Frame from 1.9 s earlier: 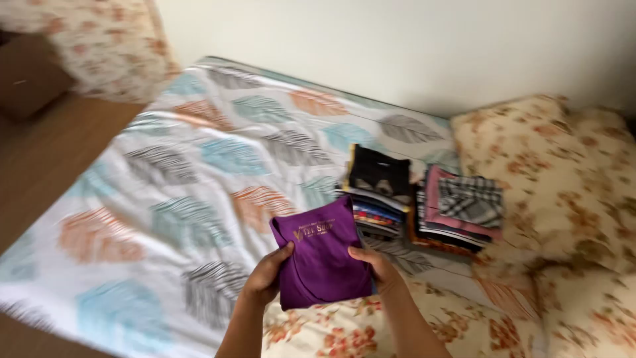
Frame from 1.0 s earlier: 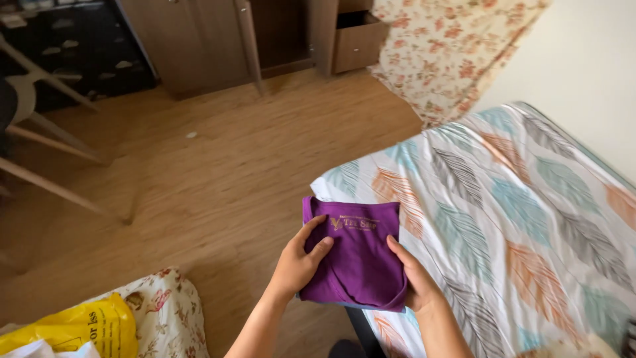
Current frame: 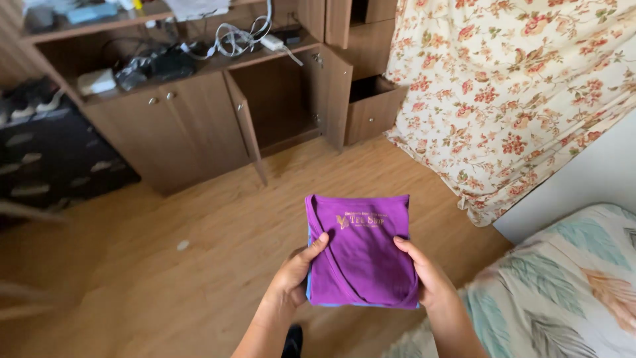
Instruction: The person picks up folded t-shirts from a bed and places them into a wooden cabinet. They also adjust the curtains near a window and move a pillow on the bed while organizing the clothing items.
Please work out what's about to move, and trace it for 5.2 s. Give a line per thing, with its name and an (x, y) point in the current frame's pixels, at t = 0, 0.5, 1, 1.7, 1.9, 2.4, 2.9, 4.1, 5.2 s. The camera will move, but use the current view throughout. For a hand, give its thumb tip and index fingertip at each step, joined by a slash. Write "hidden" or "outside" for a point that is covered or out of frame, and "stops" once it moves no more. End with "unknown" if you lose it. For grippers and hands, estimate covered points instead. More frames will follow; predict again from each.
folded purple t-shirt with blue layer beneath: (361, 252) (374, 146) (401, 63) (389, 21) (381, 25) (369, 22) (367, 24) (386, 16) (370, 30)
tall wooden cabinet door with round knob: (381, 10) (381, 10) (381, 10) (381, 10) (381, 10) outside outside outside outside
left hand: (324, 238)/(336, 245) (353, 132)/(359, 129) (395, 41)/(382, 44) (387, 9)/(376, 12) (375, 17)/(368, 16) (364, 14)/(356, 18) (362, 16)/(352, 20) (380, 7)/(376, 8) (364, 21)/(354, 34)
right hand: (398, 244)/(382, 246) (401, 137)/(391, 139) (435, 45)/(423, 58) (406, 22)/(405, 27) (392, 15)/(388, 13) (364, 12)/(357, 1) (381, 5)/(380, 5) (429, 11)/outside (384, 16)/(381, 24)

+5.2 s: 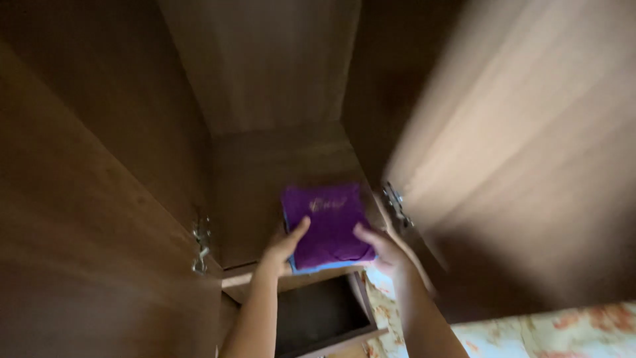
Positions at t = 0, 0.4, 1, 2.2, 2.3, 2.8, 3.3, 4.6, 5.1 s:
folded purple t-shirt with blue layer beneath: (326, 227) (331, 195) (333, 203) (323, 193) (323, 193) (323, 193) hidden hidden hidden
left hand: (309, 224)/(294, 225) (316, 207)/(289, 192) (313, 227)/(305, 209) (277, 327)/(268, 302) outside/(259, 341) outside outside unknown
right hand: (354, 225)/(351, 222) (358, 208)/(373, 185) (349, 234)/(351, 213) (291, 295)/(273, 273) (279, 332)/(261, 314) outside outside unknown

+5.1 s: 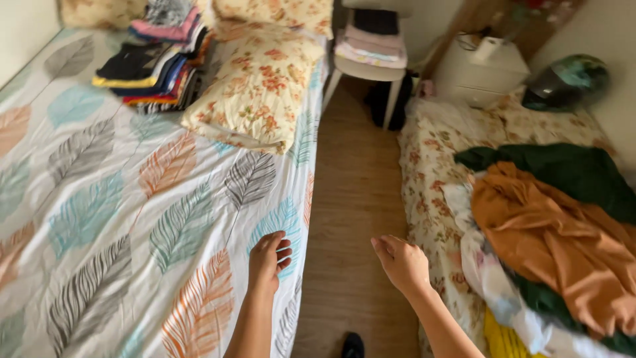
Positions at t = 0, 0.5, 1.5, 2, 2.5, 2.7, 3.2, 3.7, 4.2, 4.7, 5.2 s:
folded black t-shirt with silver logo: (132, 62) (132, 62) (132, 62) (132, 62) (137, 72) (138, 74) (147, 70) (166, 70) (211, 168) (288, 332) outside
left hand: (278, 236)/(284, 235) (236, 195)/(243, 196) (167, 87)/(175, 94) (140, 94)/(144, 114) (145, 93)/(148, 109) (146, 97)/(149, 108) (146, 102)/(151, 115) (166, 96)/(162, 107) (206, 200)/(203, 204) outside outside
right hand: (376, 243)/(384, 242) (323, 159)/(323, 157) (199, 45)/(205, 53) (159, 49)/(174, 53) (161, 67)/(175, 68) (165, 71)/(176, 72) (170, 65)/(171, 66) (173, 58)/(167, 63) (213, 147)/(176, 165) (246, 312)/(222, 335) outside

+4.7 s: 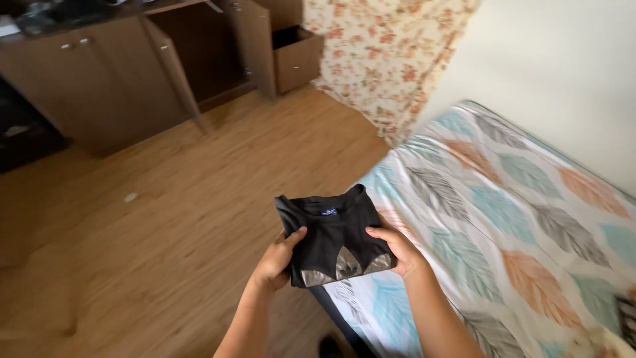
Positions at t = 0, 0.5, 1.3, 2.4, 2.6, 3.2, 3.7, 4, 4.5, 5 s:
folded black t-shirt with silver logo: (335, 240) (252, 142) (240, 27) outside outside outside outside outside outside outside
left hand: (308, 223)/(299, 225) (227, 146)/(236, 148) (222, 32)/(231, 40) outside outside outside outside outside outside outside
right hand: (366, 229)/(362, 212) (291, 146)/(283, 142) (273, 41)/(272, 42) outside outside outside outside outside outside outside

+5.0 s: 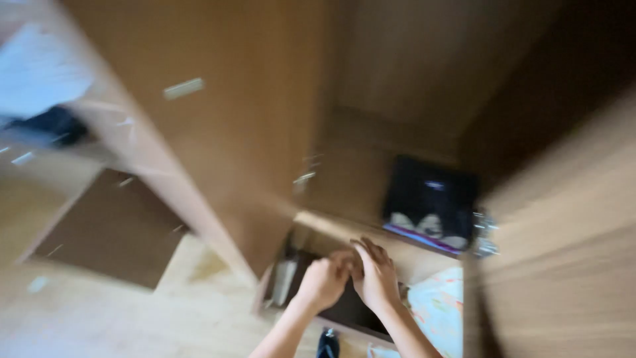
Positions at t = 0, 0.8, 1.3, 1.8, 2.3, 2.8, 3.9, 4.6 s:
left hand: (345, 270)/(350, 260) outside unknown
right hand: (355, 269)/(353, 242) outside outside unknown

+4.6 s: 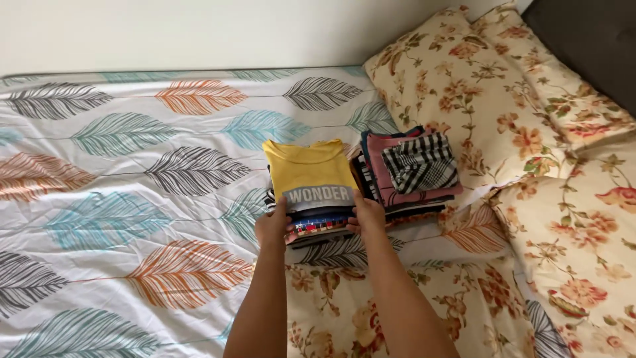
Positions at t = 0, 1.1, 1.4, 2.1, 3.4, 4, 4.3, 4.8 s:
folded yellow WONDER t-shirt: (311, 176) (287, 229) (143, 354) hidden hidden outside outside outside
left hand: (283, 199)/(276, 214) (258, 260)/(249, 238) outside unknown
right hand: (355, 191)/(363, 203) (331, 243)/(319, 208) (197, 324)/(192, 299) outside unknown

